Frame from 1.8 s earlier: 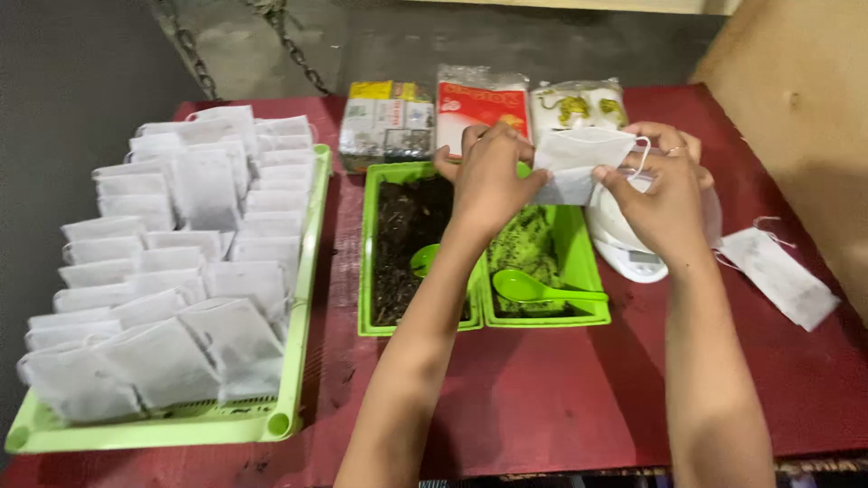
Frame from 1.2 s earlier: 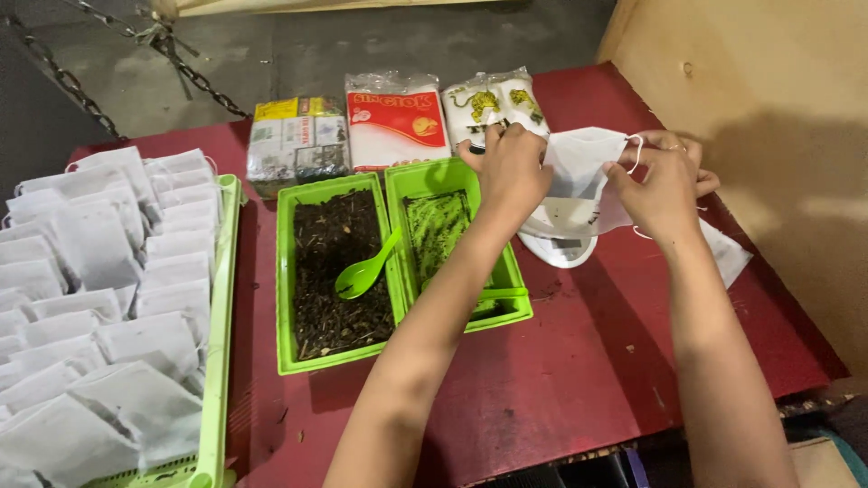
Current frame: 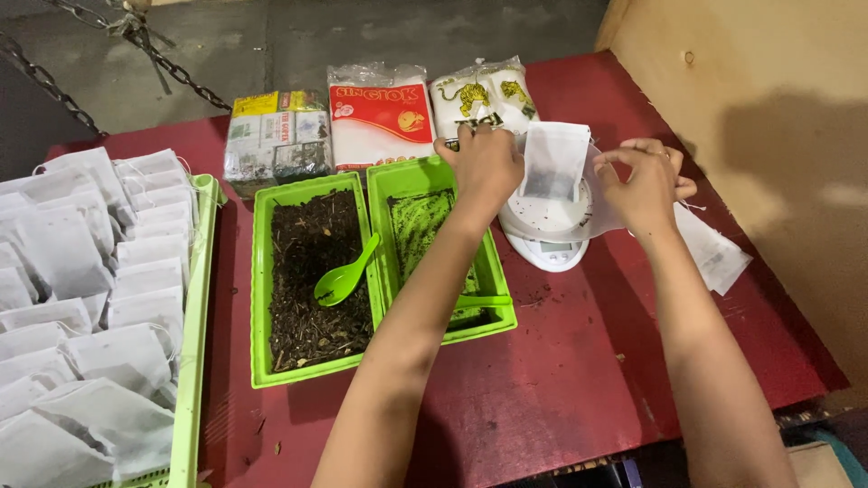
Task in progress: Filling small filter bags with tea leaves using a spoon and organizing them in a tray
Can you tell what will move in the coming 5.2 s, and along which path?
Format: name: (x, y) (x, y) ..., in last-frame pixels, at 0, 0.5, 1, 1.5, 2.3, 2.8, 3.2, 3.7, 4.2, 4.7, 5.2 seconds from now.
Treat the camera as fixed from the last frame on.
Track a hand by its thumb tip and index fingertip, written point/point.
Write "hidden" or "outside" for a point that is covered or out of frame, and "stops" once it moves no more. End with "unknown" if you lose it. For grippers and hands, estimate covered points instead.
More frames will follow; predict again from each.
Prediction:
white filter bag: (555, 160) (555, 159) (548, 162) (544, 163) (523, 131) (347, 140) (147, 193) (42, 267) (74, 266) (71, 269) (68, 272)
left hand: (513, 159)/(511, 159) (526, 164)/(517, 151) (515, 168)/(513, 159) (513, 165)/(514, 156) (489, 142)/(488, 127) (312, 148)/(309, 145) (102, 209)/(109, 211) outside (34, 282)/(18, 281) (91, 238)/(80, 238) (342, 156)/(333, 158)
right hand: (605, 167)/(601, 161) (585, 176)/(583, 169) (580, 171)/(579, 162) (571, 171)/(568, 162) (553, 142)/(555, 143) (383, 148)/(384, 146) (201, 193)/(196, 195) (86, 266)/(92, 267) (118, 279)/(123, 272) (154, 252)/(162, 247) (383, 142)/(383, 143)

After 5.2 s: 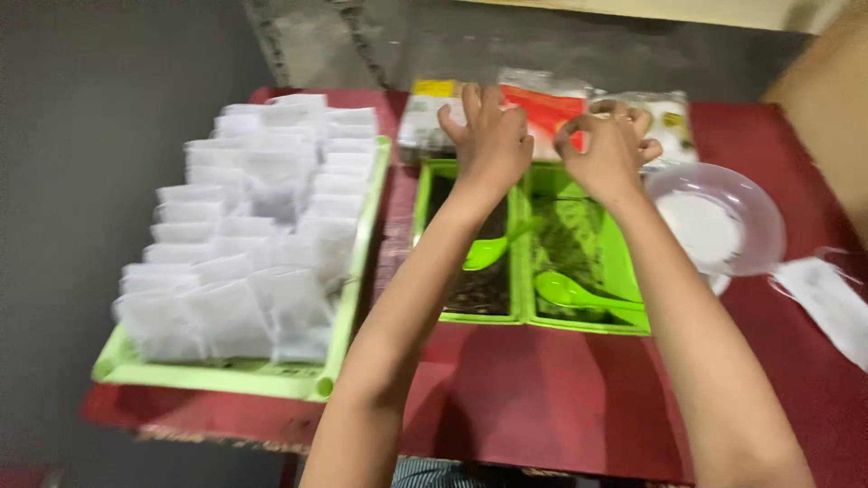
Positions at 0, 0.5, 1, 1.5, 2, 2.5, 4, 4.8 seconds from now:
white filter bag: (829, 305) (829, 305) (848, 323) (831, 328) (856, 303) (825, 173) (500, 132) (508, 166)
left hand: (524, 142)/(516, 141) (801, 222)/(794, 219) (809, 299)/(814, 294) (817, 283)/(815, 275) (819, 277)/(828, 279) (762, 210)/(767, 205) (491, 139)/(491, 138) (502, 170)/(497, 157)
right hand: (563, 138)/(560, 139) (828, 207)/(819, 213) (838, 296)/(855, 283) (833, 300)/(845, 307) outside (859, 189)/(849, 193) (531, 139)/(558, 96) (544, 154)/(537, 152)

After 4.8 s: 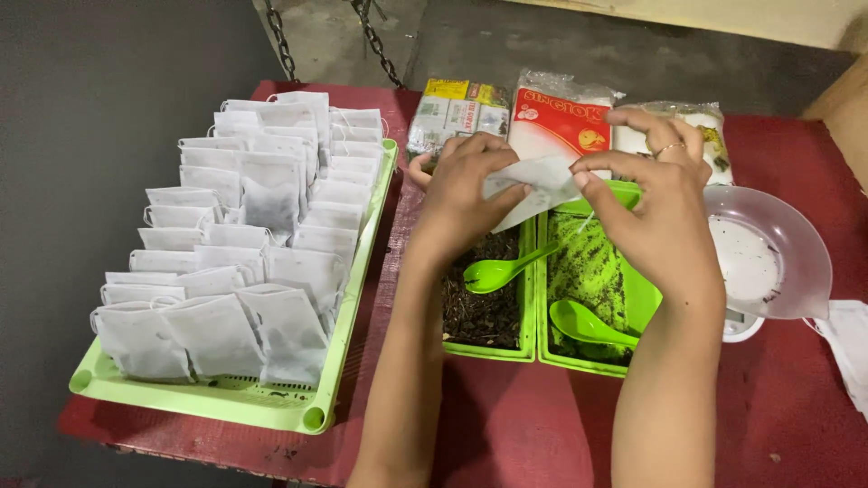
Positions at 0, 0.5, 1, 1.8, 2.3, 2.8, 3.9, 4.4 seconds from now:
white filter bag: (537, 187) (546, 217) (538, 243) (541, 218) (542, 227) (555, 232) (559, 226) (561, 244)
left hand: (528, 188)/(522, 172) (519, 191)/(513, 167) (523, 205)/(528, 198) (530, 226)/(540, 196) (529, 210)/(533, 194) (528, 222)/(533, 172) (538, 214)/(501, 213) (551, 214)/(538, 215)
right hand: (579, 175)/(572, 171) (568, 194)/(574, 193) (544, 210)/(554, 218) (562, 210)/(549, 207) (553, 214)/(573, 216) (556, 207)/(565, 212) (569, 197)/(566, 189) (554, 201)/(567, 196)

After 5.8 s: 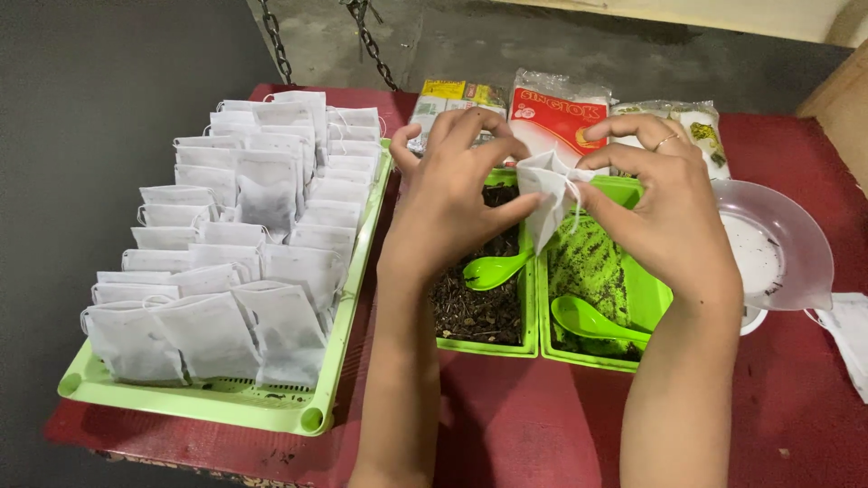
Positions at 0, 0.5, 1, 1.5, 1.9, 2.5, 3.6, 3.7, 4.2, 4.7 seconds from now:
white filter bag: (549, 195) (542, 204) (542, 188) (537, 185) (539, 192) (515, 188) (473, 185) (472, 185) (470, 187) (465, 185)
green plastic spoon: (499, 268) (499, 268) (499, 268) (499, 268) (499, 268) (499, 268) (476, 252) (481, 231) (494, 261) (496, 300)
left hand: (542, 201)/(523, 169) (531, 190)/(526, 183) (577, 245)/(542, 126) (524, 214)/(519, 198) (564, 248)/(569, 142) (490, 216)/(497, 188) (439, 212)/(451, 183) (439, 210)/(451, 183) (435, 213)/(453, 184) (423, 211)/(448, 195)
right hand: (576, 184)/(578, 175) (569, 196)/(578, 178) (582, 178)/(576, 174) (583, 185)/(578, 179) (574, 190)/(568, 185) (560, 189)/(557, 175) (496, 232)/(518, 237) (505, 220)/(515, 216) (506, 251)/(515, 242) (516, 286)/(511, 276)

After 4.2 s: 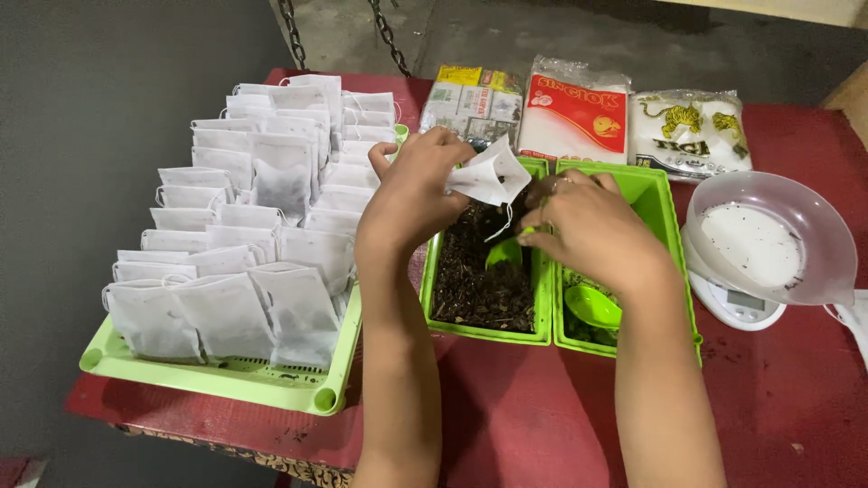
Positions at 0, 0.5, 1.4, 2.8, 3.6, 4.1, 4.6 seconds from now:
white filter bag: (486, 176) (481, 174) (472, 173) (475, 174) (468, 174) (457, 191) (469, 199)
green plastic spoon: (509, 251) (511, 289) (498, 248) (505, 284) (501, 261) (531, 241) (570, 186)
left hand: (449, 202)/(468, 173) (438, 199)/(464, 184) (437, 203)/(456, 173) (440, 204)/(457, 180) (435, 204)/(452, 186) (403, 218)/(423, 220) (422, 220)/(436, 226)
right hand: (520, 241)/(529, 232) (531, 276)/(526, 267) (525, 227)/(535, 216) (521, 242)/(532, 250) (532, 235)/(530, 235) (581, 197)/(577, 207) (661, 152)/(650, 178)

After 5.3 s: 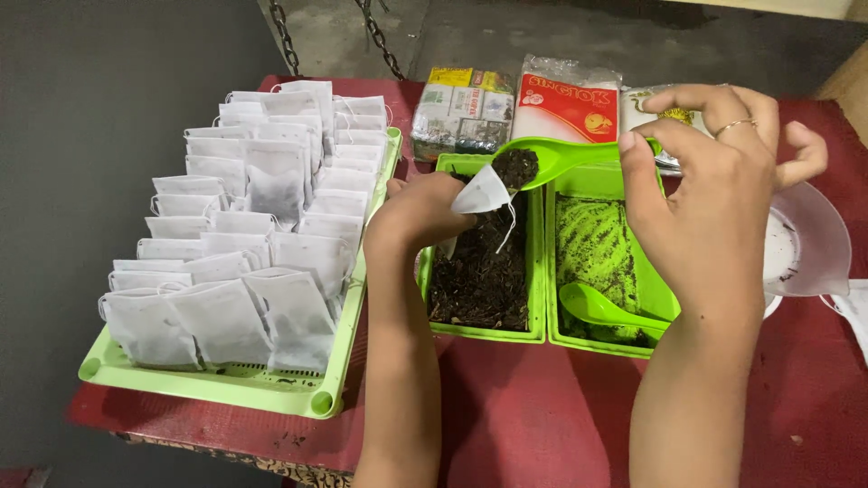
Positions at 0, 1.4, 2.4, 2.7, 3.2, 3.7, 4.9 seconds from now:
white filter bag: (477, 195) (475, 187) (488, 156) (512, 152) (539, 157) (530, 163) (560, 138)
green plastic spoon: (553, 160) (542, 132) (511, 281) stops
left hand: (456, 219)/(458, 227) (483, 211)/(464, 220) (481, 182)/(478, 158) (498, 180)/(495, 152) (537, 217)/(506, 146) (516, 208)/(511, 158) (521, 189)/(504, 190)
right hand: (636, 138)/(624, 160) (628, 123)/(617, 127) (552, 244)/(566, 245) (512, 190)/(545, 179) (570, 152)/(579, 152) (580, 143)/(585, 136) (549, 185)/(542, 165)

